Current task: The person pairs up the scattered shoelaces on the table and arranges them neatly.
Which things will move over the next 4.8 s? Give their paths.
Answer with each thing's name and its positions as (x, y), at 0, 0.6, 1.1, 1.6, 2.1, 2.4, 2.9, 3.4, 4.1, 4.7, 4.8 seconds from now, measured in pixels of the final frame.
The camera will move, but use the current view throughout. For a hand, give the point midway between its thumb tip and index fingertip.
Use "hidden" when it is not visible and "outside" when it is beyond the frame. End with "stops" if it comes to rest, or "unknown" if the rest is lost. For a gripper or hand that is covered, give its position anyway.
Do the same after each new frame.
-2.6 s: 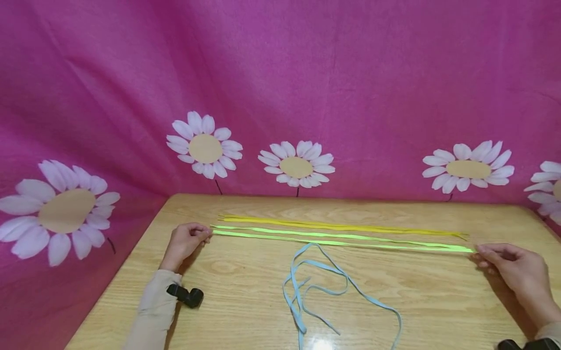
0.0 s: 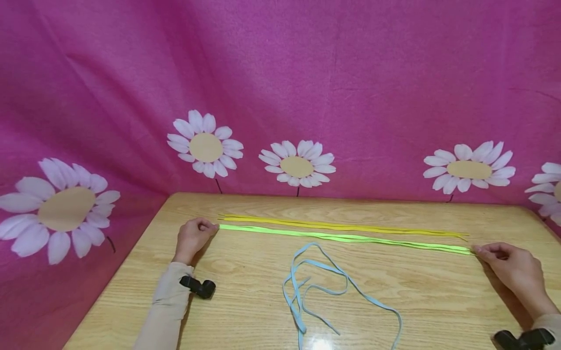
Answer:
light blue shoelace: (305, 247) (305, 247) (305, 247) (305, 247) (305, 247) (311, 247) (314, 253) (318, 253) (345, 287) stops
light blue shoelace: (308, 261) (308, 261) (308, 261) (308, 261) (300, 268) (276, 265) (272, 286) stops
left hand: (221, 225) (220, 226) (277, 263) (289, 281) (280, 280) (263, 270) (279, 296) (270, 317) (237, 285) (226, 272) (223, 272)
right hand: (475, 246) (480, 246) (464, 255) (401, 304) (398, 311) (414, 297) (420, 293) (430, 300) (489, 295) stops

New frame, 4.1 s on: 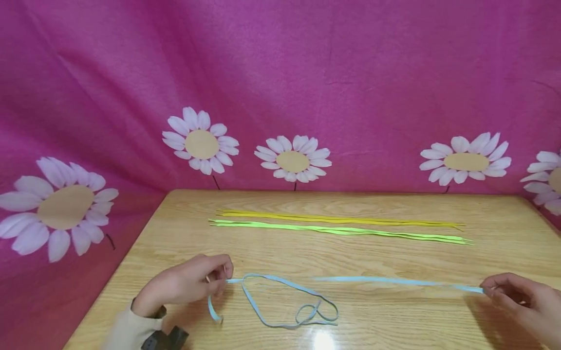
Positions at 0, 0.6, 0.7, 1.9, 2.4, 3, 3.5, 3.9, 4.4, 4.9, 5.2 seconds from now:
light blue shoelace: (342, 279) (341, 286) (342, 283) (341, 270) (340, 263) (338, 248) stops
left hand: (234, 278) (224, 267) (222, 267) (204, 248) (207, 241) (213, 235) (214, 234) (213, 235) (229, 241) (252, 254) (279, 271)
right hand: (483, 284) (483, 282) (486, 283) (492, 277) (485, 267) (473, 252) (470, 248) (470, 246) (454, 258) (423, 273) (391, 293)

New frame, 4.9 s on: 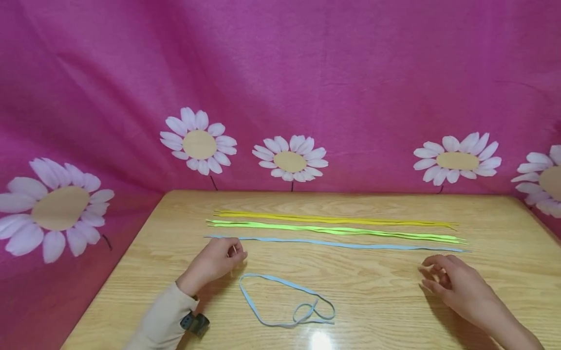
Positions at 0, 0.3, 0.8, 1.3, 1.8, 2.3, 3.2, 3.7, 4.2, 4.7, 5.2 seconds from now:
light blue shoelace: (266, 277) (266, 277) (266, 277) (266, 276) (266, 277) (260, 276) (288, 277) (302, 275) (319, 275) (331, 261) (335, 253)
left hand: (250, 254) (277, 270) (315, 296) (317, 301) (313, 302) (305, 295) (268, 260) (223, 242) (205, 234) (206, 236) (212, 238)
right hand: (419, 270) (387, 290) (349, 318) (332, 319) (329, 318) (335, 315) (377, 286) (428, 274) (449, 273) (461, 264) (463, 256)

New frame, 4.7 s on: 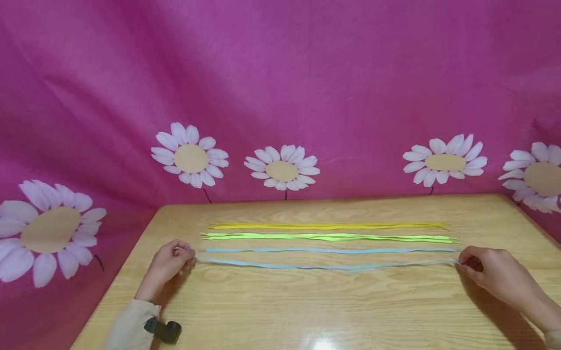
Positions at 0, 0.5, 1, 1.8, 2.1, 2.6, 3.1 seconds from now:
light blue shoelace: (326, 267) (331, 259) (331, 257) (333, 254) stops
right hand: (455, 263) (456, 255) (458, 252) (460, 249) (459, 247) (460, 244) unknown

